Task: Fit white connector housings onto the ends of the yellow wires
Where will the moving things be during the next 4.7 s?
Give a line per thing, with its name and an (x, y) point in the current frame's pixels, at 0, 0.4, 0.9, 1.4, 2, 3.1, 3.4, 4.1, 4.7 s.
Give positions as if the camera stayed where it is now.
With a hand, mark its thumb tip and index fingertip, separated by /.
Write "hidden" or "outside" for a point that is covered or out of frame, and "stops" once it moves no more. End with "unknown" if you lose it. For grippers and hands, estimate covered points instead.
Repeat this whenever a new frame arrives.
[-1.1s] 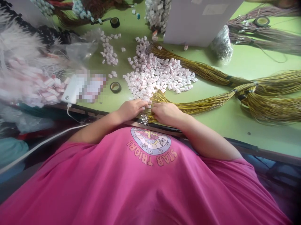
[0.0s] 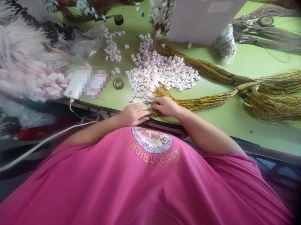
white connector housing: (131, 101) (131, 101) (133, 96) (152, 97) (153, 96) (157, 96) (157, 97) hidden hidden
white connector housing: hidden hidden hidden hidden hidden hidden hidden (133, 95) (154, 97)
left hand: (148, 118)/(150, 113) (156, 120)/(158, 118) (135, 99)/(134, 98) (152, 99)/(147, 97) (156, 98)/(154, 95) (158, 101)/(155, 98) (158, 102)/(156, 101) (135, 97)/(134, 95) (155, 98)/(154, 96)
right hand: (153, 105)/(155, 108) (161, 93)/(165, 98) (158, 97)/(160, 99) (161, 99)/(166, 100) (160, 98)/(164, 101) (158, 99)/(160, 103) (157, 100)/(156, 104) (159, 99)/(164, 101) (161, 100)/(162, 101)

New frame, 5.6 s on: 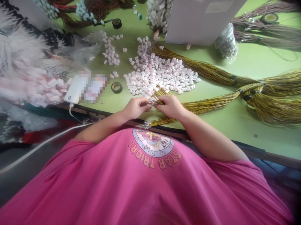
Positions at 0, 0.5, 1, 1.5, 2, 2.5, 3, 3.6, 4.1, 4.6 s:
white connector housing: hidden (137, 98) (147, 102) (150, 102) (151, 103) (148, 105) hidden hidden hidden hidden
white connector housing: hidden hidden hidden hidden hidden hidden (137, 98) (150, 104) stops
left hand: (152, 107)/(151, 106) (135, 101)/(137, 100) (149, 104)/(146, 102) (150, 105)/(148, 101) (153, 106)/(150, 103) (147, 107)/(146, 104) (136, 101)/(137, 100) (152, 105)/(150, 101) (154, 107)/(152, 104) (155, 107)/(152, 107)

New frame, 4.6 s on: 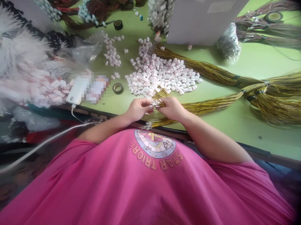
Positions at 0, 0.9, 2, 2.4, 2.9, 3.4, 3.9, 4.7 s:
white connector housing: hidden (139, 93) (151, 102) (153, 103) hidden hidden hidden hidden
white connector housing: hidden hidden hidden hidden hidden (131, 82) (142, 91) (153, 101)
left hand: (156, 108)/(153, 108) (138, 96)/(139, 96) (152, 105)/(151, 102) (155, 106)/(153, 106) (123, 76)/(122, 72) (129, 86)/(132, 83) (144, 92)/(145, 94) (155, 103)/(153, 100)

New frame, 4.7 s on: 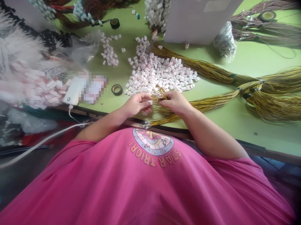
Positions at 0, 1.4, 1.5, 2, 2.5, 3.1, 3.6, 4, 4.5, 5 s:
white connector housing: hidden hidden hidden (132, 90) (137, 92) (150, 100) (154, 101) hidden hidden hidden
left hand: (153, 102)/(151, 99) (156, 101)/(155, 100) (157, 102)/(156, 101) (134, 96)/(137, 93) (137, 96)/(139, 93) (152, 102)/(149, 98) (156, 106)/(154, 104) (128, 85)/(128, 83) (148, 98)/(146, 94) (154, 103)/(151, 97)

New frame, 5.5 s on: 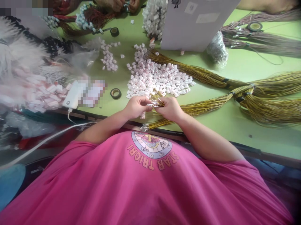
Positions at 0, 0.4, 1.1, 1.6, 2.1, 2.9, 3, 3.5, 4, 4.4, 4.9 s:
white connector housing: hidden hidden hidden hidden (133, 91) (152, 97) (153, 97) (151, 100) (151, 100) (148, 104) hidden
left hand: (153, 109)/(151, 105) (142, 104)/(143, 102) (130, 94)/(131, 93) (130, 91)/(130, 88) (133, 94)/(132, 92) (152, 99)/(151, 98) (153, 99)/(152, 98) (151, 101)/(152, 99) (154, 103)/(152, 103) (147, 104)/(146, 103) (132, 97)/(134, 94)

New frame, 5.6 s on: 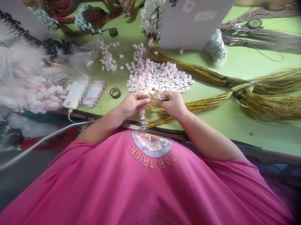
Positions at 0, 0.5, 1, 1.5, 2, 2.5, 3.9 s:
left hand: (149, 101)/(150, 98) (150, 102)/(151, 99) (151, 101)/(151, 98) (145, 103)/(147, 101) (128, 86)/(128, 84) (151, 101)/(148, 98) (152, 103)/(150, 101)

